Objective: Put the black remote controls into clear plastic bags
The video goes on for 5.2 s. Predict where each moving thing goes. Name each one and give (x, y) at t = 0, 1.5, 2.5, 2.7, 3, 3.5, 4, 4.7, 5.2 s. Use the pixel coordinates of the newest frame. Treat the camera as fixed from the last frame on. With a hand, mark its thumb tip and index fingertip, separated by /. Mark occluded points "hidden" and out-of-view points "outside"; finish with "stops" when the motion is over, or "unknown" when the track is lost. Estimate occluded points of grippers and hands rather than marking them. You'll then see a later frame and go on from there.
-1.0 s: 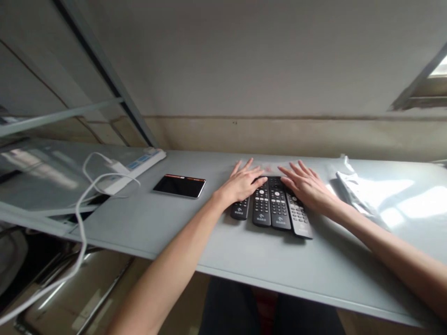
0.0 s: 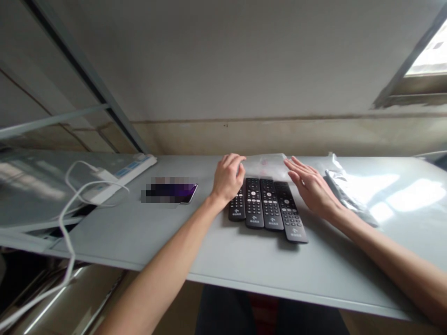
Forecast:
clear plastic bag: (264, 165) (259, 169) (277, 176) (280, 175) (275, 180) (270, 183) (249, 177) (239, 174) (241, 177)
left hand: (241, 165)/(247, 161) (245, 174)/(267, 156) (265, 187)/(279, 177) (275, 192)/(272, 194) (268, 185)/(272, 179) (253, 181)/(276, 173) (256, 183)/(276, 173) (262, 177)/(263, 181) (257, 186)/(274, 178)
right hand: (288, 174)/(281, 160) (279, 188)/(298, 151) (283, 183)/(285, 161) (289, 178)/(284, 178) (287, 185)/(276, 184) (288, 189)/(277, 180) (284, 182)/(271, 178) (275, 192)/(270, 189) (278, 187)/(277, 190)

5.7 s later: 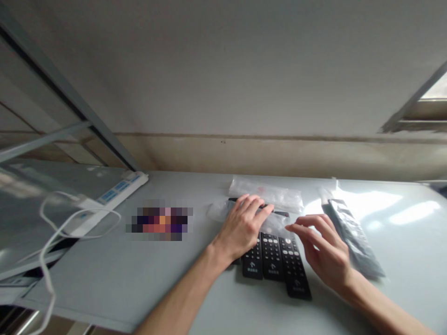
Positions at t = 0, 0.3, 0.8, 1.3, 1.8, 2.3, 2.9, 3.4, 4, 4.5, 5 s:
black remote control: (293, 265) (293, 265) (293, 265) (293, 265) (293, 265) (293, 265) (293, 265) (293, 265) (292, 250) (309, 254) (314, 238)
clear plastic bag: (248, 218) (261, 218) (260, 210) (249, 215) (248, 218) (247, 223) (243, 219) (242, 214) (240, 216) (241, 214) (241, 210)
left hand: (255, 218)/(273, 207) (252, 214)/(268, 205) (241, 204)/(253, 201) (255, 216)/(276, 202) (259, 220)/(272, 208) (268, 229)/(269, 217) (263, 222)/(267, 220) (258, 220)/(268, 213) (260, 226)/(265, 218) (264, 225)/(264, 216) (255, 214)/(264, 212)
right hand: (304, 230)/(286, 229) (311, 227)/(294, 222) (312, 221)/(288, 222) (299, 236)/(286, 233) (295, 227)/(298, 231) (290, 239)/(276, 238) (283, 251)/(270, 249) (299, 239)/(297, 250) (284, 224)/(308, 241) (284, 234)/(310, 238) (294, 221)/(318, 230)

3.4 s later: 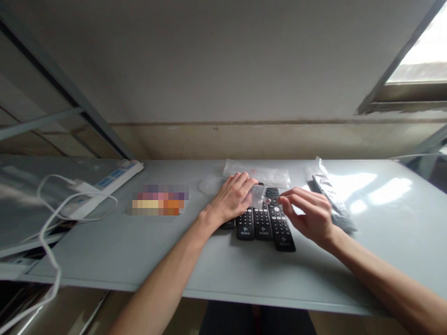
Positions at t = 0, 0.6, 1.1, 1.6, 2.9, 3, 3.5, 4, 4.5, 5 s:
black remote control: (280, 222) (280, 221) (294, 221) (297, 205) (294, 193) (294, 194) (291, 194) (293, 193) (292, 193) (292, 199)
clear plastic bag: (233, 190) (232, 191) (233, 190) (233, 185) (225, 182) stops
left hand: (249, 194)/(257, 187) (250, 199)/(254, 191) (253, 197)/(253, 190) (245, 188)/(253, 186) (240, 184)/(248, 180) stops
right hand: (282, 199)/(280, 210) (272, 197)/(293, 210) (272, 203)/(294, 205) (279, 189)/(300, 196) (289, 173)/(297, 178) (289, 173)/(297, 178) (287, 176)/(299, 179) (289, 175)/(300, 178) (289, 176)/(300, 179) (287, 183)/(296, 183)

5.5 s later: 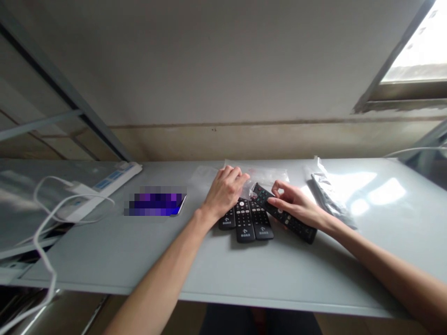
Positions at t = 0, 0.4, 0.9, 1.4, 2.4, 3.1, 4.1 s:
black remote control: (282, 214) (285, 219) (284, 214) (264, 181) (230, 195) (252, 173) (312, 184)
clear plastic bag: (222, 180) (227, 184) (234, 187) (229, 185) (234, 195) (263, 168) (308, 177)
left hand: (240, 184)/(247, 182) (248, 195)/(255, 191) (253, 197)/(259, 193) (242, 187)/(244, 182) (260, 195)/(266, 193) (244, 184)/(248, 170) (248, 189)/(253, 191)
right hand: (269, 198)/(278, 200) (266, 202)/(275, 203) (271, 201)/(271, 192) (285, 178)/(295, 176) (259, 212)/(254, 219) (294, 173)/(289, 168) (300, 179)/(318, 147)

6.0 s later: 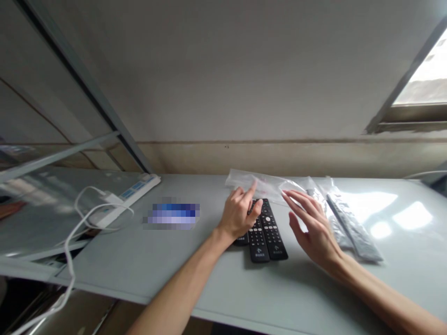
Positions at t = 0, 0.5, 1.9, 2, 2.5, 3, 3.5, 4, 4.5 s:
black remote control: (272, 231) (272, 231) (272, 231) (272, 231) (272, 231) (272, 231) (272, 231) (275, 237) (314, 198)
clear plastic bag: (264, 184) (264, 174) (249, 198) (249, 199) (246, 203) (243, 207) (242, 206) (240, 207) (238, 207)
left hand: (261, 200)/(259, 183) (265, 208)/(272, 189) (262, 205)/(270, 204) (264, 206)/(269, 206) (266, 210)/(265, 212) (263, 212)/(277, 200) (265, 215)/(267, 209) (262, 208)/(264, 206) (262, 209)/(265, 201)
right hand: (292, 213)/(283, 192) (283, 229)/(259, 217) (288, 214)/(285, 204) (284, 219)/(276, 212) (281, 218)/(279, 220) (276, 225)/(269, 222) (277, 225)/(278, 231) (271, 236)/(268, 213) (327, 181)/(338, 182)

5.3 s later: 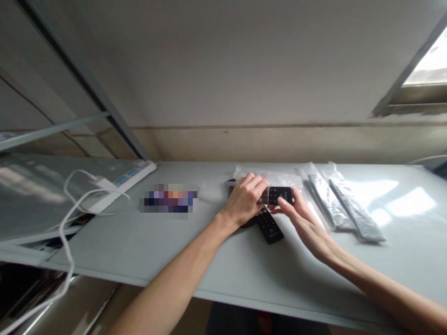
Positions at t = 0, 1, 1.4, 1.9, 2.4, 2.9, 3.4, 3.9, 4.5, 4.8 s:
black remote control: (269, 195) (246, 199) (275, 181) (323, 190) (325, 199) (315, 202) stops
clear plastic bag: (236, 192) (247, 197) (284, 175) (319, 180) (318, 189) (314, 194) stops
clear plastic bag: (270, 177) (270, 177) (270, 177) (270, 177) (270, 177) (270, 177) (262, 160) (273, 195) (262, 186) (261, 185)
left hand: (266, 196)/(268, 192) (263, 191)/(267, 182) (256, 188)/(261, 166) (272, 193)/(276, 185) (271, 204)/(272, 194) (271, 208)/(274, 201) (272, 189)/(273, 185) (249, 181)/(267, 157) (241, 184)/(261, 169) (239, 182)/(259, 164)
right hand: (281, 198)/(279, 197) (278, 201)/(266, 188) (319, 169)/(320, 162) (310, 170)/(323, 162) (306, 190)/(307, 161) (284, 198)/(275, 183) (292, 191)/(283, 167) (278, 210)/(275, 180) (290, 188)/(291, 184) (293, 185)/(294, 183)

